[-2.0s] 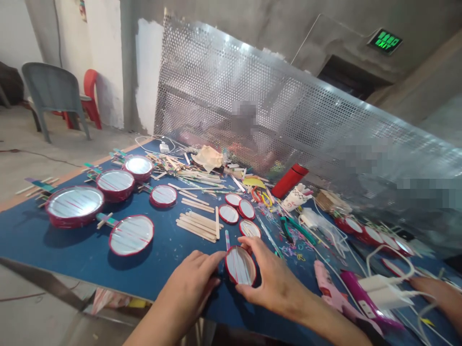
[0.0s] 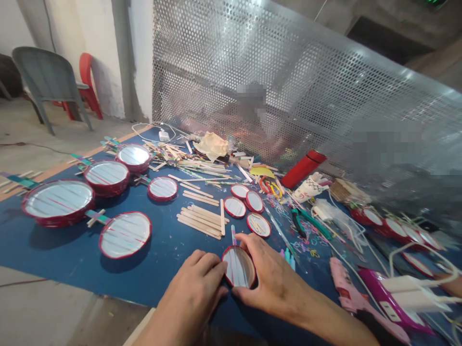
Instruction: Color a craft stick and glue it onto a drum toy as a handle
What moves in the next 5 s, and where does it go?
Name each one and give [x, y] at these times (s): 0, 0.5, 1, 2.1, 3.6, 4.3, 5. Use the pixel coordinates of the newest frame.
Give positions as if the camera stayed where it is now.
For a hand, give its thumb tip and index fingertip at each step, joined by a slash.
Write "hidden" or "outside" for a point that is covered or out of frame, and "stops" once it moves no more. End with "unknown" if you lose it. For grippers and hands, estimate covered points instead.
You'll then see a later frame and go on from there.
small red-rimmed drum toy with colored handle: [238, 267] [239, 269] [238, 272] [238, 302] [247, 332] [246, 328] [257, 340]
left hand: [221, 284]/[229, 271] [221, 279]/[229, 271] [221, 267]/[225, 279] [210, 257]/[216, 253] [212, 260]/[217, 255] [213, 261]/[217, 256] [212, 260]/[218, 260]
right hand: [240, 286]/[234, 237] [239, 286]/[233, 242] [235, 289]/[231, 242] [233, 289]/[230, 238] [244, 322]/[236, 249] [245, 320]/[234, 253] [267, 232]/[268, 231]

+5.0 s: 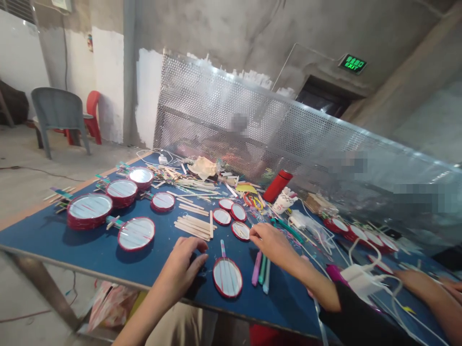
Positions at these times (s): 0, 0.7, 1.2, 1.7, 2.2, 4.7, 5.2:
pink hot glue gun: [314, 282] [314, 282] [314, 282] [314, 282] [314, 282] [254, 274] [252, 274]
left hand: [204, 253]/[208, 254] [206, 255]/[208, 259] [205, 257]/[209, 262] [204, 247]/[198, 260] [203, 247]/[200, 257] [204, 251]/[205, 257] [205, 252]/[206, 258]
right hand: [249, 236]/[250, 235] [244, 232]/[247, 224] [219, 260]/[215, 261] [290, 253]/[285, 254] [349, 306]/[340, 291] [248, 296]/[245, 304] [243, 289]/[249, 310]

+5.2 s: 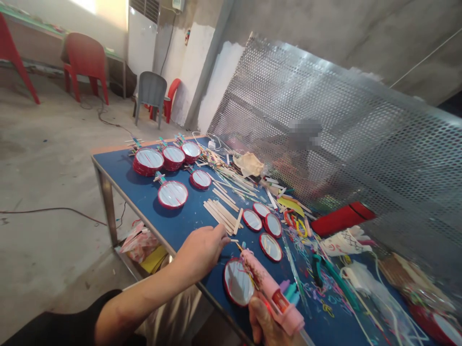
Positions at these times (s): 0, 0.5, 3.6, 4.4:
pink hot glue gun: [269, 288] hidden outside hidden

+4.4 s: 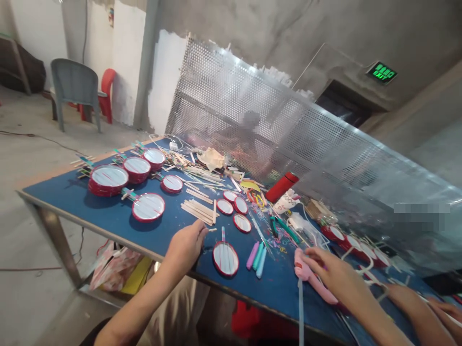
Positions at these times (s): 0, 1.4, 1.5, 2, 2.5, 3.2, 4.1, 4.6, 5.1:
small red-rimmed drum toy with colored handle: [225, 259] [224, 254] [219, 256] [217, 260] [217, 263] stops

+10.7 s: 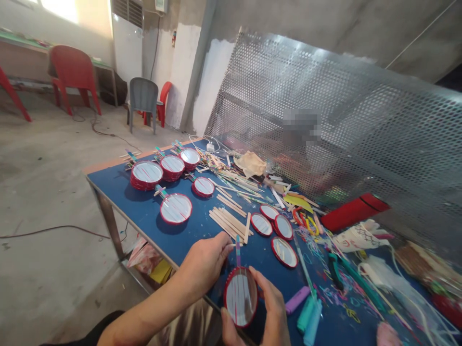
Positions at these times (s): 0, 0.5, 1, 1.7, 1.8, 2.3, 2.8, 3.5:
right hand: [230, 297]/[259, 274] [240, 292]/[252, 267] [230, 298]/[259, 275] [234, 294]/[254, 271] [230, 297]/[258, 273] [229, 295]/[255, 269] [238, 293]/[252, 269] [232, 297]/[258, 270]

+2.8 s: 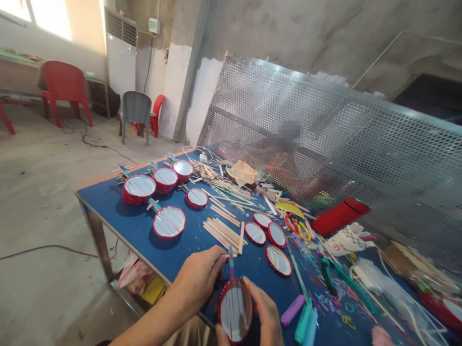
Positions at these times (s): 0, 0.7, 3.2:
left hand: [224, 254]/[225, 269] [224, 254]/[227, 266] [232, 266]/[223, 262]
right hand: [235, 309]/[248, 282] [229, 315]/[253, 283] [228, 318]/[251, 288]

